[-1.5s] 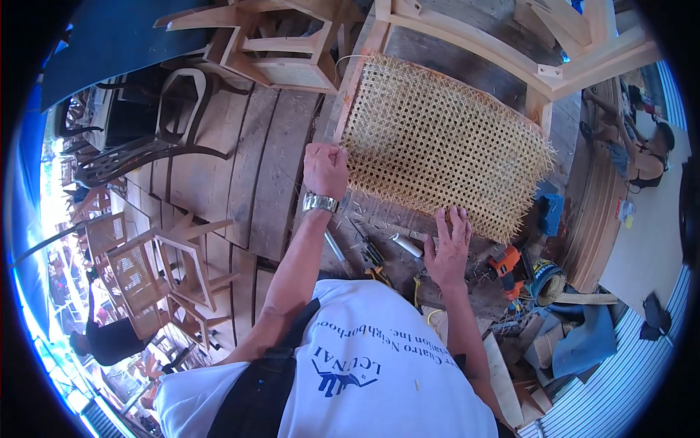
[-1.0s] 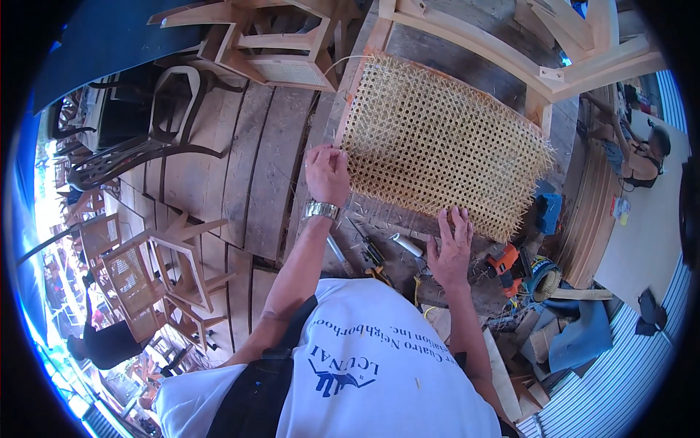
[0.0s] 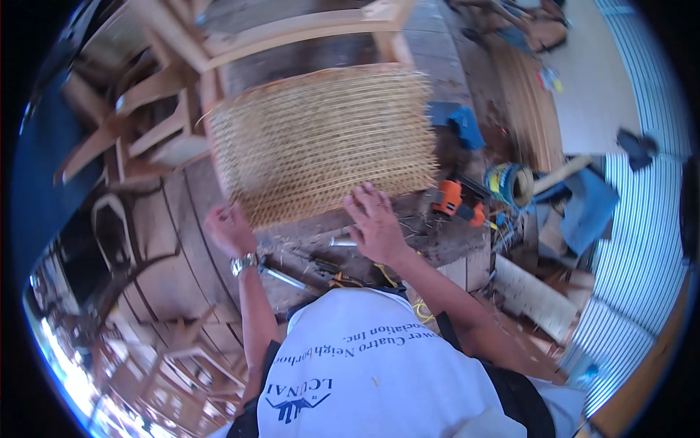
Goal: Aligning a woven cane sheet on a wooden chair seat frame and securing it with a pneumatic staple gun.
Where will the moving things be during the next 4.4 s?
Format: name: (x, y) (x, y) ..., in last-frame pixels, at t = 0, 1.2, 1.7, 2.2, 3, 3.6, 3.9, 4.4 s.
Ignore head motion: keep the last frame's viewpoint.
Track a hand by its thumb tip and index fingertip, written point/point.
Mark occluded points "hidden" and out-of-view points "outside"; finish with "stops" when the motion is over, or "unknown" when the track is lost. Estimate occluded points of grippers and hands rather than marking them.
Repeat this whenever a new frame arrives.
woven cane sheet: (324, 140) (341, 134) (325, 140) (326, 136) (325, 137) stops
left hand: (235, 204)/(223, 205) (396, 157)/(391, 110) (239, 202)/(234, 204) (224, 185)/(237, 192) (237, 155)/(234, 153) stops

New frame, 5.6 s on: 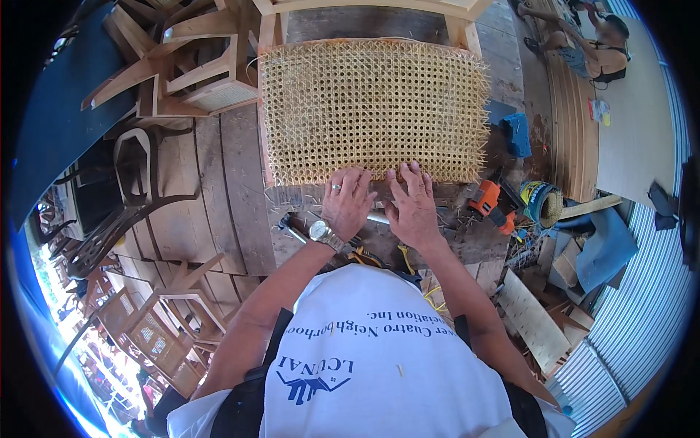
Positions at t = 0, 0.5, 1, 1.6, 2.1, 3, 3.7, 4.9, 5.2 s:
left hand: (372, 192)/(371, 172) (356, 189)/(373, 169) (356, 189)/(372, 169) (356, 189)/(373, 170) (363, 185)/(371, 170) (362, 185)/(369, 179) (361, 183)/(368, 177) (365, 181)/(372, 168) (357, 183)/(375, 169)
right hand: (389, 203)/(391, 172) (461, 162)/(493, 149) (463, 165)/(476, 166) (464, 166)/(480, 166) (466, 163)/(477, 160) (462, 162)/(475, 163) (461, 162)/(474, 162) (464, 157)/(473, 160) (464, 156)/(473, 159)

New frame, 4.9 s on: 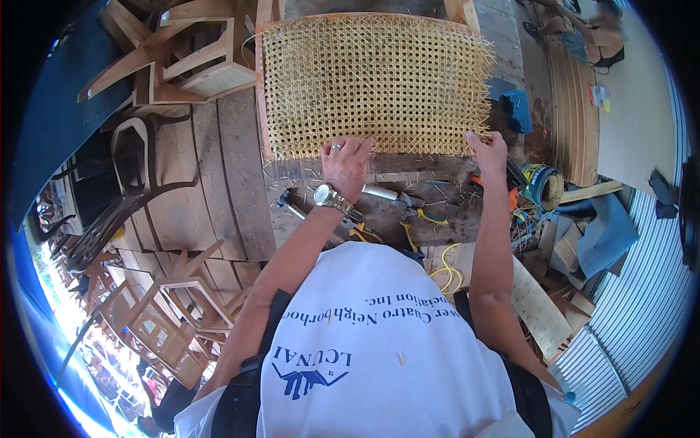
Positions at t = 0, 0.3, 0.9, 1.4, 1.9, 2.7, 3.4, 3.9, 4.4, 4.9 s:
left hand: (367, 155)/(374, 142) (359, 158)/(377, 143) (363, 156)/(373, 137) (365, 158)/(373, 137) (367, 162)/(371, 140) (408, 103)/(403, 69) (352, 171)/(351, 154) (363, 167)/(363, 145) (365, 162)/(366, 144) (360, 158)/(362, 147)
right hand: (467, 133)/(476, 136) (466, 132)/(475, 135) (461, 138)/(478, 135) (463, 138)/(482, 136) (375, 176)/(380, 146) (361, 200)/(371, 163) (369, 186)/(375, 153) (375, 183)/(380, 148) (374, 180)/(378, 144) (368, 182)/(372, 146)

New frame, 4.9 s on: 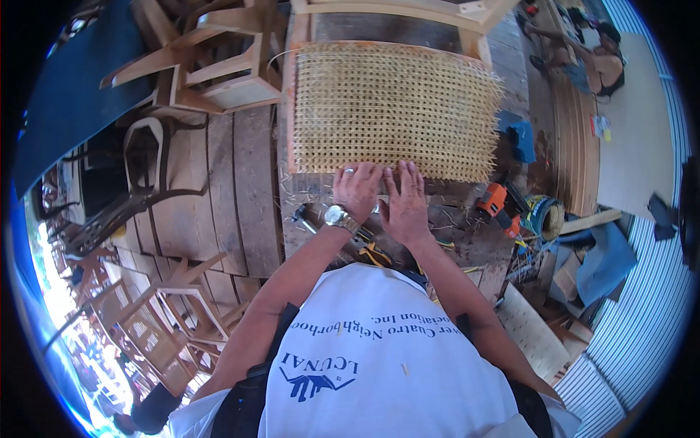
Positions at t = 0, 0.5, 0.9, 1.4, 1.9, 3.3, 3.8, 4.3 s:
left hand: (378, 178)/(380, 168) (308, 147)/(288, 142) (306, 136)/(301, 140) (297, 123)/(292, 131) (305, 102)/(304, 99) (312, 102)/(300, 101) (311, 104)/(305, 80) (313, 112)/(306, 84)

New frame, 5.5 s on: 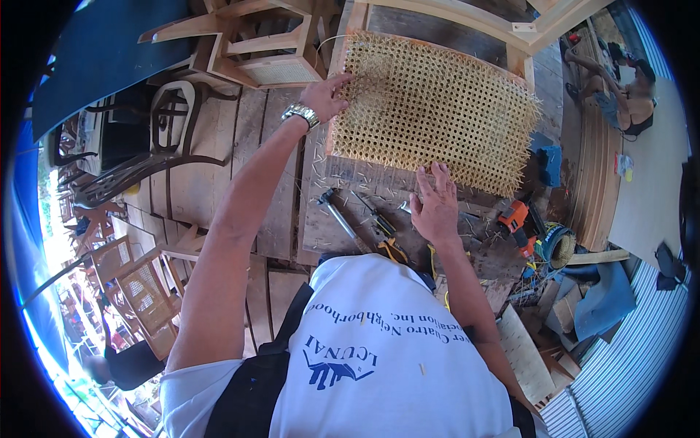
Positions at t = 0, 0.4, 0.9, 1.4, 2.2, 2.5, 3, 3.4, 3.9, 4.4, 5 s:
woven cane sheet: (433, 109) (435, 113) (433, 115) (423, 111) (443, 111) (447, 111) (448, 111) (442, 112) (436, 111) (433, 111) (429, 106)
left hand: (346, 105)/(350, 75) (339, 105)/(343, 77) (326, 101)/(330, 72) (310, 99)/(314, 71) (466, 153)/(480, 107) unknown
right hand: (414, 196)/(421, 169) (410, 196)/(418, 169) (401, 192)/(411, 168) (394, 190)/(403, 166) (396, 192)/(404, 168) (396, 191)/(405, 167) (398, 194)/(407, 166) (405, 197)/(412, 171) (413, 196)/(419, 169) unknown

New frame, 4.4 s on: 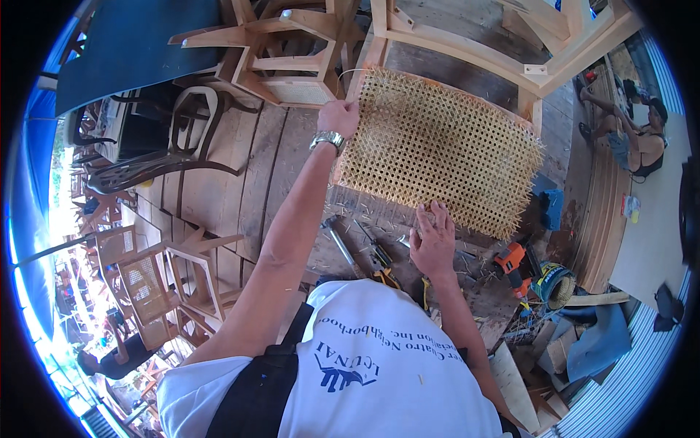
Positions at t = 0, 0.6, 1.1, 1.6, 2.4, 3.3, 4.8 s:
thin loose cane strand: (348, 71) (348, 71) hidden hidden (325, 136) (324, 178) hidden
left hand: (355, 102)/(348, 108) (362, 94)/(356, 103) (376, 65)/(375, 57) (406, 70)/(380, 70) (390, 72)/(376, 87) (363, 129)/(350, 122) (352, 121)/(349, 117)

